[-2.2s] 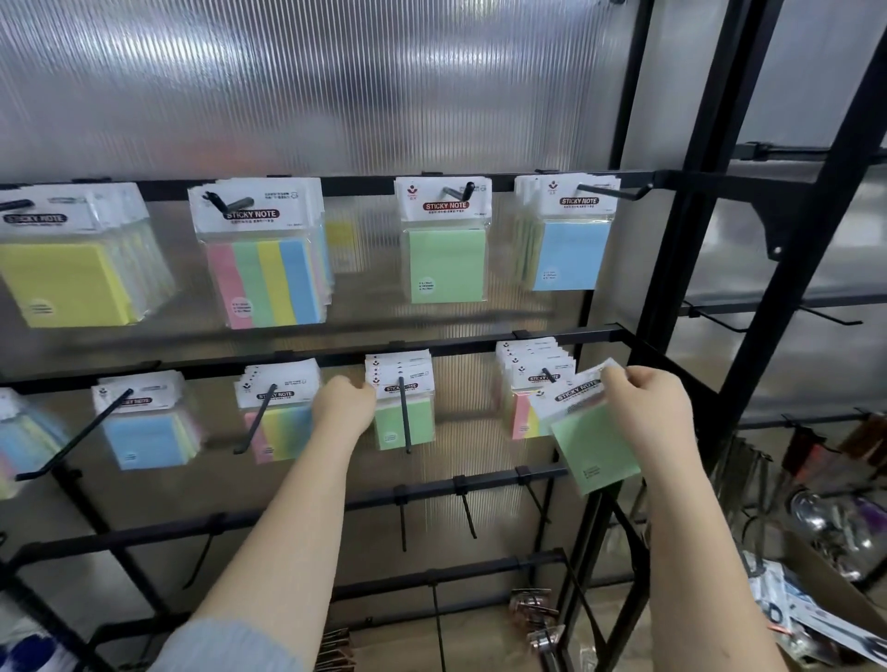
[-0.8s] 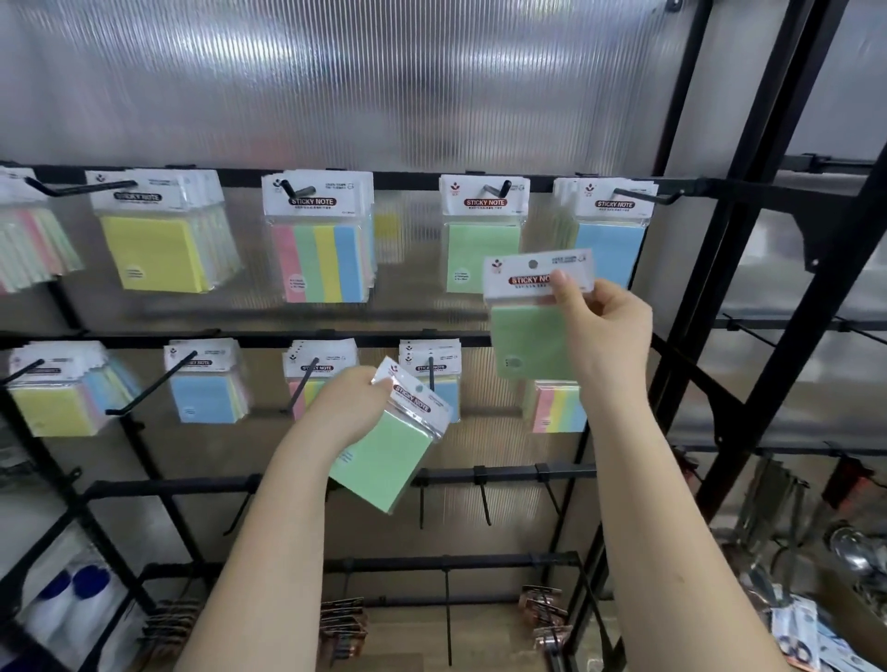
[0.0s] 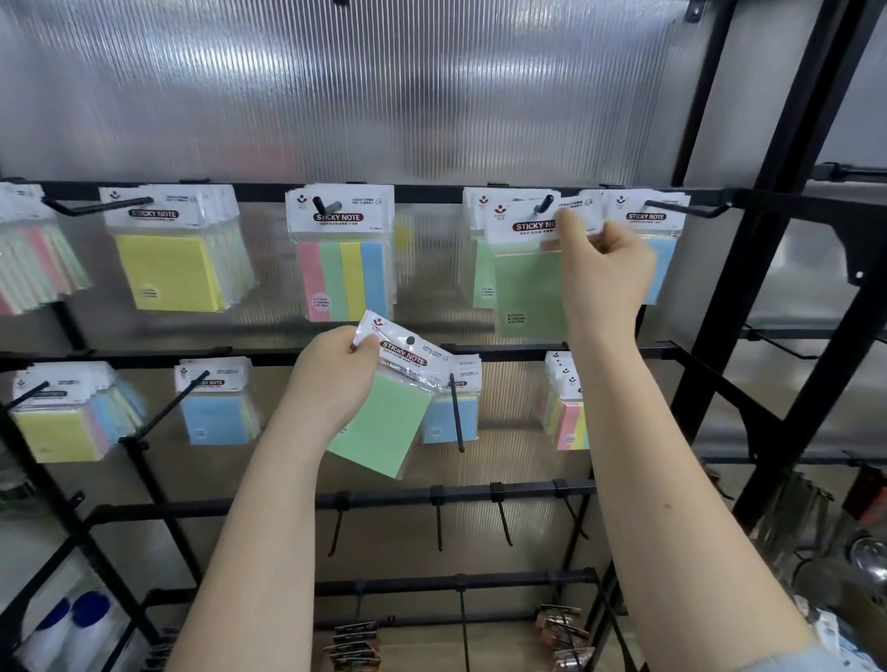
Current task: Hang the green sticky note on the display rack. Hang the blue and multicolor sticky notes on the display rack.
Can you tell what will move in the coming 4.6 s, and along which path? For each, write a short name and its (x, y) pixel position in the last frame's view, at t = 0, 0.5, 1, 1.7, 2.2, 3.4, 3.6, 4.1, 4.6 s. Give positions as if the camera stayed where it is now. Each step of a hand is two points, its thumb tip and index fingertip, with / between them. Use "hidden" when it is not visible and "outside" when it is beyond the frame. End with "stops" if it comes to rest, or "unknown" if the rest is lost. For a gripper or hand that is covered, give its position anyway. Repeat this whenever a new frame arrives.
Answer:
green sticky note pack: (531, 270) (511, 254) (531, 257) hidden hidden hidden hidden hidden hidden
green sticky note pack: (389, 399) (389, 377) (459, 311) (537, 264) (526, 273) (516, 258) stops
multicolor striped sticky note pack: (570, 416) (570, 416) (570, 416) (570, 416) (570, 416) (591, 425) (607, 439) (655, 462) (663, 438)
left hand: (364, 328)/(365, 356) (362, 310)/(367, 343) (431, 254)/(425, 301) (523, 198)/(503, 240) (511, 203)/(491, 247) (433, 341)/(434, 367) (425, 369)/(424, 392) (435, 387)/(430, 392) (434, 395)/(442, 404)
right hand: (564, 215)/(590, 261) (533, 206)/(545, 223) (611, 334)/(597, 343) (617, 380)/(605, 384) (634, 384)/(621, 384) (611, 401)/(603, 417) (630, 412)/(617, 430) (684, 408)/(693, 431) (702, 376)/(694, 411)

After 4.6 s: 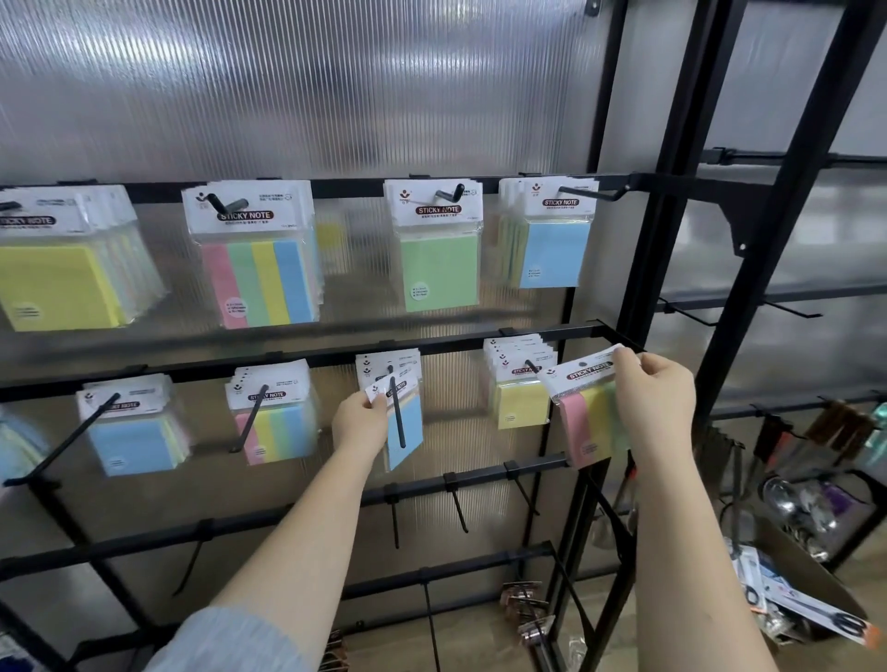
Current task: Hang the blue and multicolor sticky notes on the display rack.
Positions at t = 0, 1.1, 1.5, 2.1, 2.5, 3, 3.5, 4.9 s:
multicolor striped sticky note pack: (589, 412) (616, 380) (674, 371) (700, 356) (690, 353) (681, 349) (625, 345) (224, 278)
blue sticky note pack: (402, 420) (453, 386) (572, 275) (617, 247) (585, 250) (564, 241) (556, 245) (556, 245)
left hand: (376, 394)/(385, 402) (426, 311)/(435, 347) (555, 200)/(538, 241) (596, 182)/(588, 211) (574, 188)/(555, 211) (546, 205)/(531, 208) (478, 221)/(486, 225) (98, 402)/(108, 413)
right hand: (620, 350)/(615, 383) (665, 327)/(649, 377) (727, 314)/(704, 356) (750, 298)/(723, 344) (737, 295)/(710, 337) (727, 288)/(707, 334) (672, 286)/(647, 335) (249, 204)/(261, 266)

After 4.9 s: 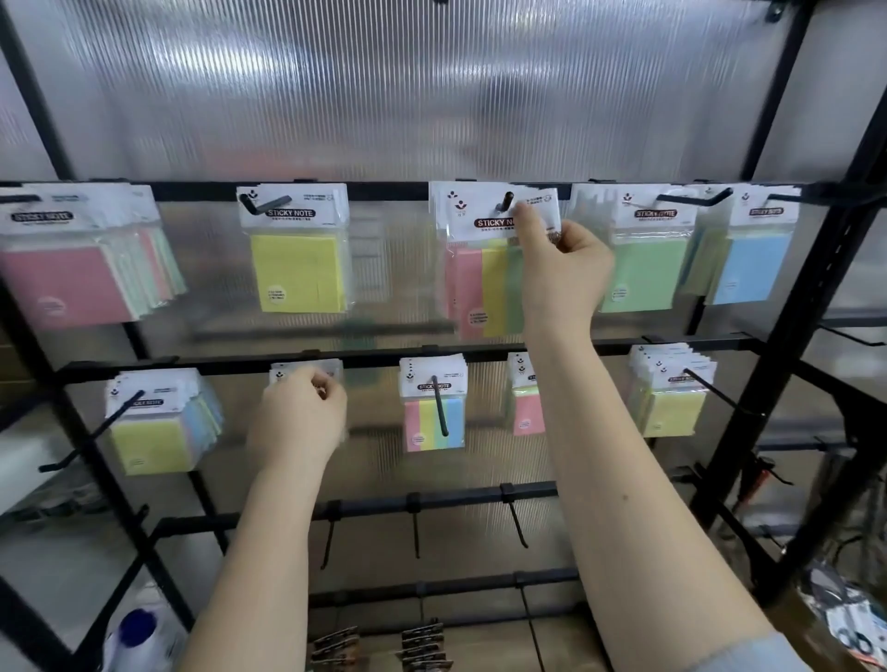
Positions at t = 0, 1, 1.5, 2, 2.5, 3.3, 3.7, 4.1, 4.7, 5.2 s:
multicolor striped sticky note pack: (492, 270) (472, 260) (472, 260) (472, 260) (472, 260) (472, 260) (472, 260) (472, 260) hidden hidden
multicolor striped sticky note pack: (434, 410) (434, 410) (431, 414) (442, 454) (457, 473) (452, 438) (444, 397) (458, 329) (484, 272) (481, 267)
blue sticky note pack: (322, 377) (322, 377) (322, 377) (322, 377) (307, 412) (296, 441) (259, 503) (254, 484) (260, 461) (265, 441)
left hand: (324, 380)/(332, 390) (276, 379)/(285, 393) (257, 392)/(269, 401) (245, 402)/(256, 410) (283, 395)/(281, 406) (284, 406)/(279, 428) (243, 436)/(240, 447) (223, 417)/(222, 432) (227, 392)/(212, 385) (235, 373)/(222, 360)
right hand: (518, 202)/(545, 261) (483, 380)/(469, 386) (454, 391)/(463, 394) (471, 411)/(474, 434) (488, 412)/(495, 439) (489, 366)/(502, 409) (491, 326)/(494, 380) (504, 262)/(504, 321) (530, 190)/(549, 254) (530, 204)/(544, 205)

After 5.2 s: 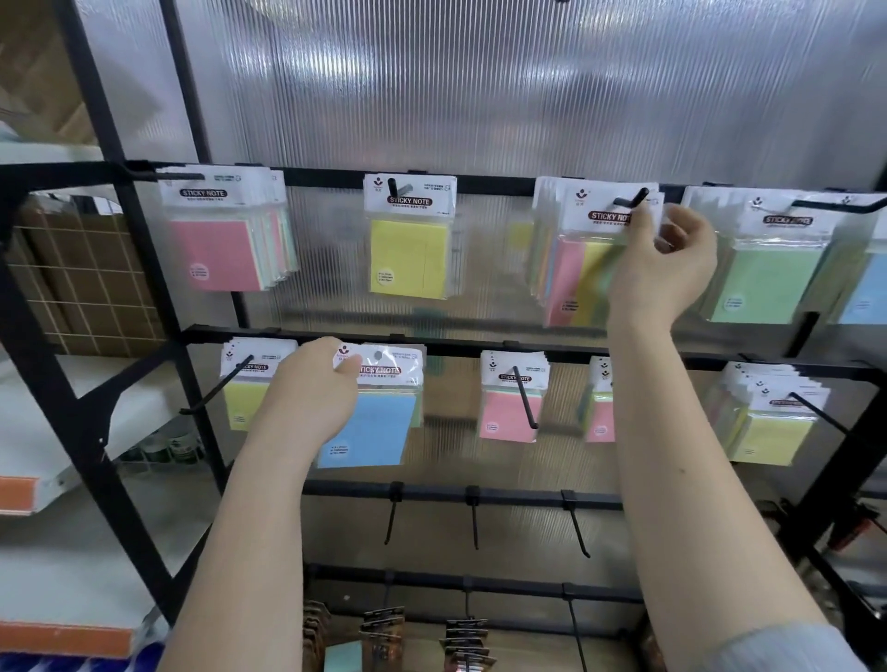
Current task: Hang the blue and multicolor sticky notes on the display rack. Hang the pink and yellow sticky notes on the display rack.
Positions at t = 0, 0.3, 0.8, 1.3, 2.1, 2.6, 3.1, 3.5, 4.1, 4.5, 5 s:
blue sticky note pack: (369, 412) (467, 385) (636, 374) (703, 351) outside outside outside stops
yellow sticky note pack: (772, 428) (772, 428) (772, 428) (772, 428) (772, 428) (772, 428) (789, 428) (771, 434) (844, 478) outside (882, 437)
pink sticky note pack: (601, 410) (601, 410) (601, 410) (601, 410) (601, 410) (601, 410) (601, 410) (601, 410) (634, 410) (636, 417) (674, 472)
left hand: (350, 345)/(335, 333) (452, 311)/(434, 347) (618, 303)/(620, 337) (705, 261)/(677, 311) outside outside outside/(876, 269) (794, 355)/(801, 374) (617, 387)/(595, 394) (618, 389)/(606, 402) (630, 410)/(647, 436)
right hand: (653, 203)/(665, 204) (743, 302)/(722, 305) (768, 380)/(749, 383) (825, 418)/(796, 417) outside outside (834, 408)/(853, 420) (809, 412)/(816, 425) (885, 422)/outside outside outside

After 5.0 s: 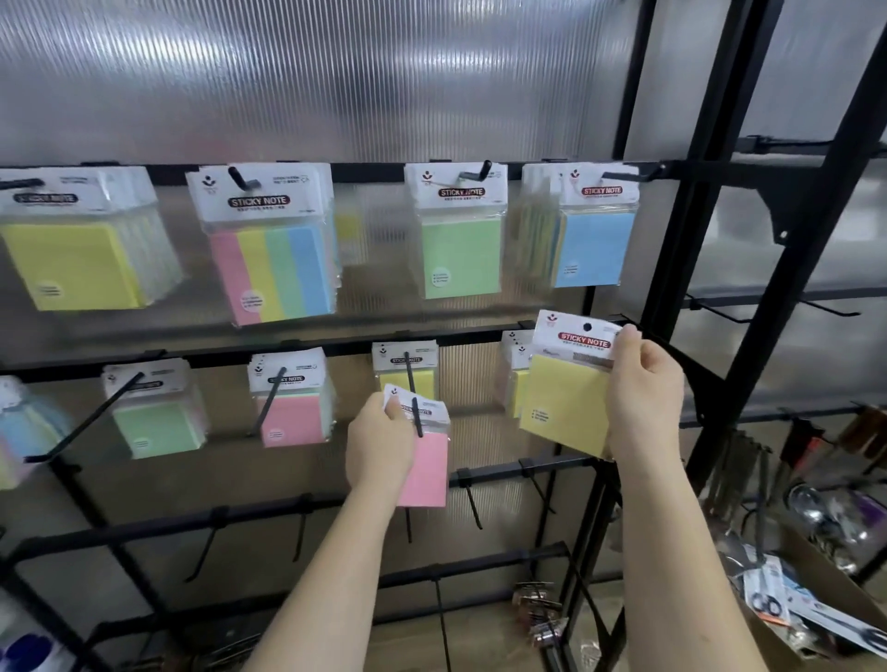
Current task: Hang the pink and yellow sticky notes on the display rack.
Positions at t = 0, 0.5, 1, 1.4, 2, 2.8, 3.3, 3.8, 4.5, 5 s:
yellow sticky note pack: (571, 388) (513, 380) (313, 383) (17, 317) outside (56, 250) (45, 250) stops
pink sticky note pack: (421, 452) (369, 487) (57, 468) outside outside outside outside outside outside outside
left hand: (385, 396)/(396, 420) (365, 403)/(374, 426) (24, 382)/(21, 425) outside outside outside outside outside outside outside
right hand: (633, 324)/(604, 369) (557, 301)/(535, 333) (330, 305)/(297, 345) outside outside (70, 178)/(53, 205) (79, 219)/(98, 219) (43, 348)/(45, 365) (59, 372)/(55, 380) (133, 379)/(152, 373)

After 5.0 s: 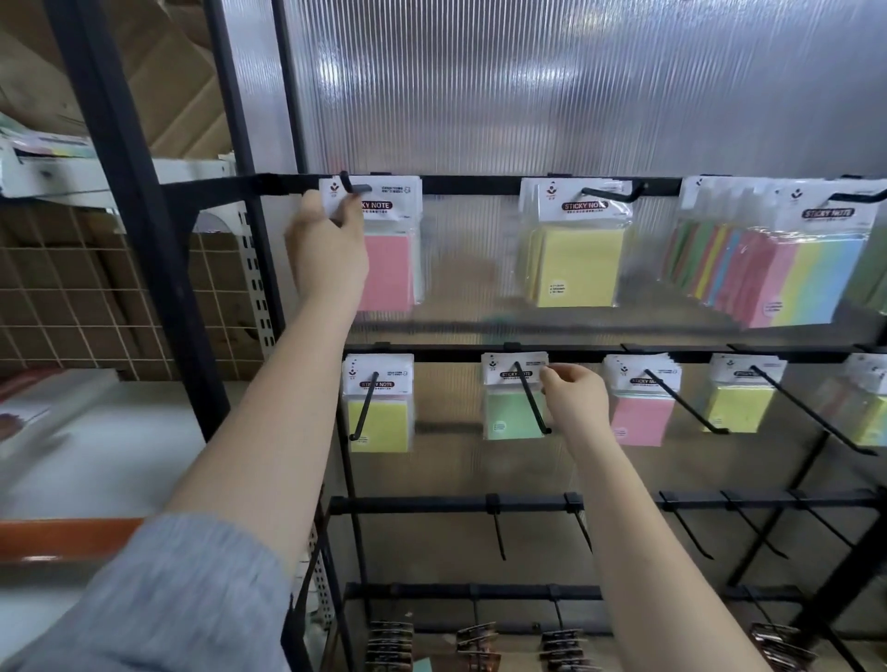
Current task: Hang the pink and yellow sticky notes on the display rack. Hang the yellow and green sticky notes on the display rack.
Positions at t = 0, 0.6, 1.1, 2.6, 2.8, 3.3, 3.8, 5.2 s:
green sticky note pack: (514, 402) (514, 402) (512, 416) (560, 448) (553, 437) (597, 426) (694, 429) (730, 389)
yellow sticky note pack: (380, 412) (380, 412) (379, 415) (373, 450) (349, 475) (402, 440) (600, 300) (633, 249)
left hand: (347, 189)/(340, 211) (350, 267)/(326, 271) (360, 384)/(367, 395) (349, 415)/(362, 419) (330, 417)/(346, 430) (395, 360)/(399, 391) (576, 206)/(556, 245) (565, 191)/(548, 218)
right hand: (547, 367)/(543, 363) (542, 371)/(551, 364) (527, 383)/(527, 405) (571, 374)/(555, 405) (575, 368)/(578, 407) (634, 365)/(622, 398) (750, 359)/(733, 400) (778, 312)/(755, 354)

